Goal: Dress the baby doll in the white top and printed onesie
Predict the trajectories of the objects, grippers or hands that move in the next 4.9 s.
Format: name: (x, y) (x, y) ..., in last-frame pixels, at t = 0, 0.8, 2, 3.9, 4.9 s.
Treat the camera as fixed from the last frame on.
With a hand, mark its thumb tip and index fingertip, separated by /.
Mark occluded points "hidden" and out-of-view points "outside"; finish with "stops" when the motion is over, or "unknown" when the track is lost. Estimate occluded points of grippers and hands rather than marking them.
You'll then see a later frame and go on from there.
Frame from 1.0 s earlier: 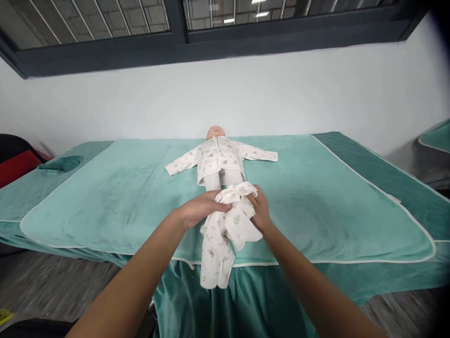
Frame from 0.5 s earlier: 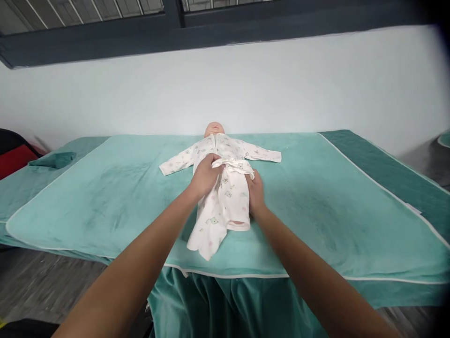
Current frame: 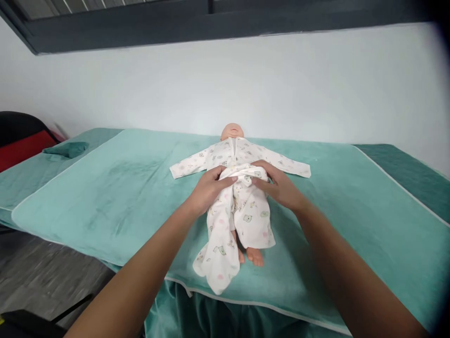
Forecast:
white printed baby pants: (236, 218) (233, 210) (231, 209) (240, 258) (238, 251)
left hand: (238, 177)/(236, 176) (229, 160)/(233, 156) (230, 165)/(227, 167) (216, 277)/(216, 274) (215, 260)/(215, 238)
right hand: (251, 179)/(246, 171) (253, 156)/(243, 158) (230, 192)/(221, 174) (241, 220)/(241, 220) (238, 219)/(234, 219)

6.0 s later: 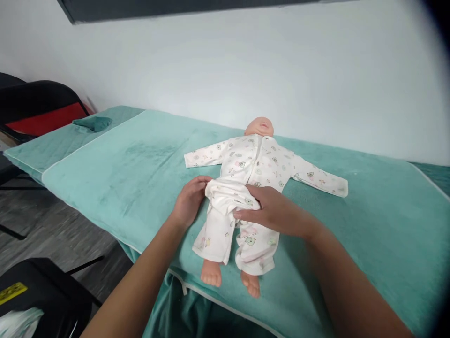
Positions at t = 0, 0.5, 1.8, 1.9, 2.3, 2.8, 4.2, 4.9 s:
left hand: (208, 184)/(213, 182) (238, 189)/(244, 170) (219, 184)/(222, 186) (221, 189)/(220, 191) (218, 187)/(216, 195) (219, 182)/(219, 188) (220, 176)/(208, 189) (220, 176)/(210, 189)
right hand: (236, 212)/(239, 207) (255, 190)/(260, 183) (263, 186)/(261, 180) (266, 188)/(263, 179) (265, 181)/(263, 182) (340, 219)/(340, 217) (301, 159)/(307, 161) (305, 163)/(309, 156)

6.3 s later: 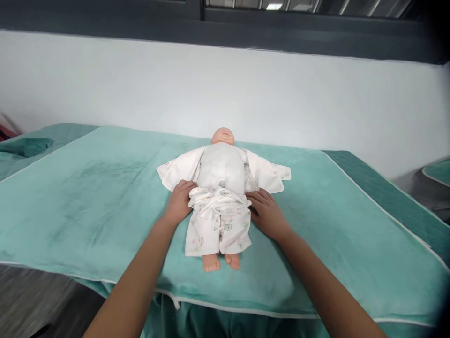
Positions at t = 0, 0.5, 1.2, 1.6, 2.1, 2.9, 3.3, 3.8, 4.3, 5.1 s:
left hand: (199, 197)/(198, 199) (197, 198)/(201, 197) (199, 197)/(202, 199) (201, 212)/(202, 212) (203, 211)/(206, 208) (196, 197)/(198, 200) (203, 185)/(208, 190) (210, 190)/(204, 192) (204, 169)/(200, 176) (201, 184)/(198, 181)
right hand: (248, 207)/(240, 201) (251, 206)/(245, 208) (245, 209)/(249, 206) (244, 213)/(247, 211) (252, 200)/(255, 199) (240, 191)/(244, 191) (242, 189)/(245, 191) (243, 189)/(244, 191) (240, 167)/(242, 173) (241, 185)/(244, 184)

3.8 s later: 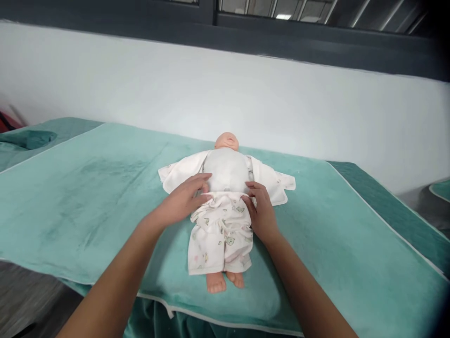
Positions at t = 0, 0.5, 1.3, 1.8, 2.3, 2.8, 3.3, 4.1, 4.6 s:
white printed baby pants: (222, 231) (222, 222) (222, 220) (222, 218) (222, 222) (223, 223) (224, 219) (224, 219) (222, 224)
left hand: (213, 196)/(207, 198) (207, 174)/(203, 180) (204, 189)/(200, 185) (205, 179)/(198, 179) (208, 177)/(207, 177) (211, 186)/(214, 182) (208, 179)/(211, 178) (206, 180)/(206, 178) (202, 176)/(202, 177)
right hand: (247, 197)/(248, 199) (245, 174)/(246, 180) (245, 193)/(248, 191) (240, 184)/(248, 183) (244, 188)/(238, 190) (239, 196)/(234, 195) (237, 185)/(232, 179) (240, 183)/(236, 176) (240, 183)/(238, 180)

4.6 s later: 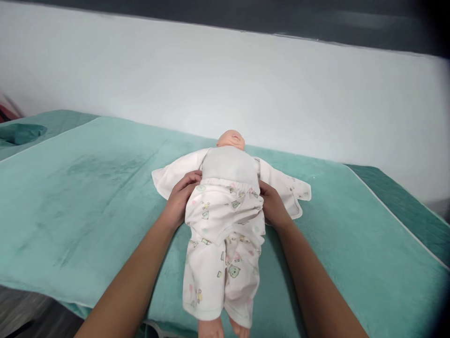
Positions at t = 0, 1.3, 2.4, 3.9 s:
white printed baby pants: (224, 244) (223, 246) (225, 235) (224, 233)
left hand: (202, 184)/(202, 185) (208, 187)/(204, 189) (218, 162)/(215, 163) (207, 186)/(209, 180)
right hand: (247, 193)/(244, 187) (255, 190)/(254, 186) (245, 166)/(246, 169) (251, 182)/(248, 184)

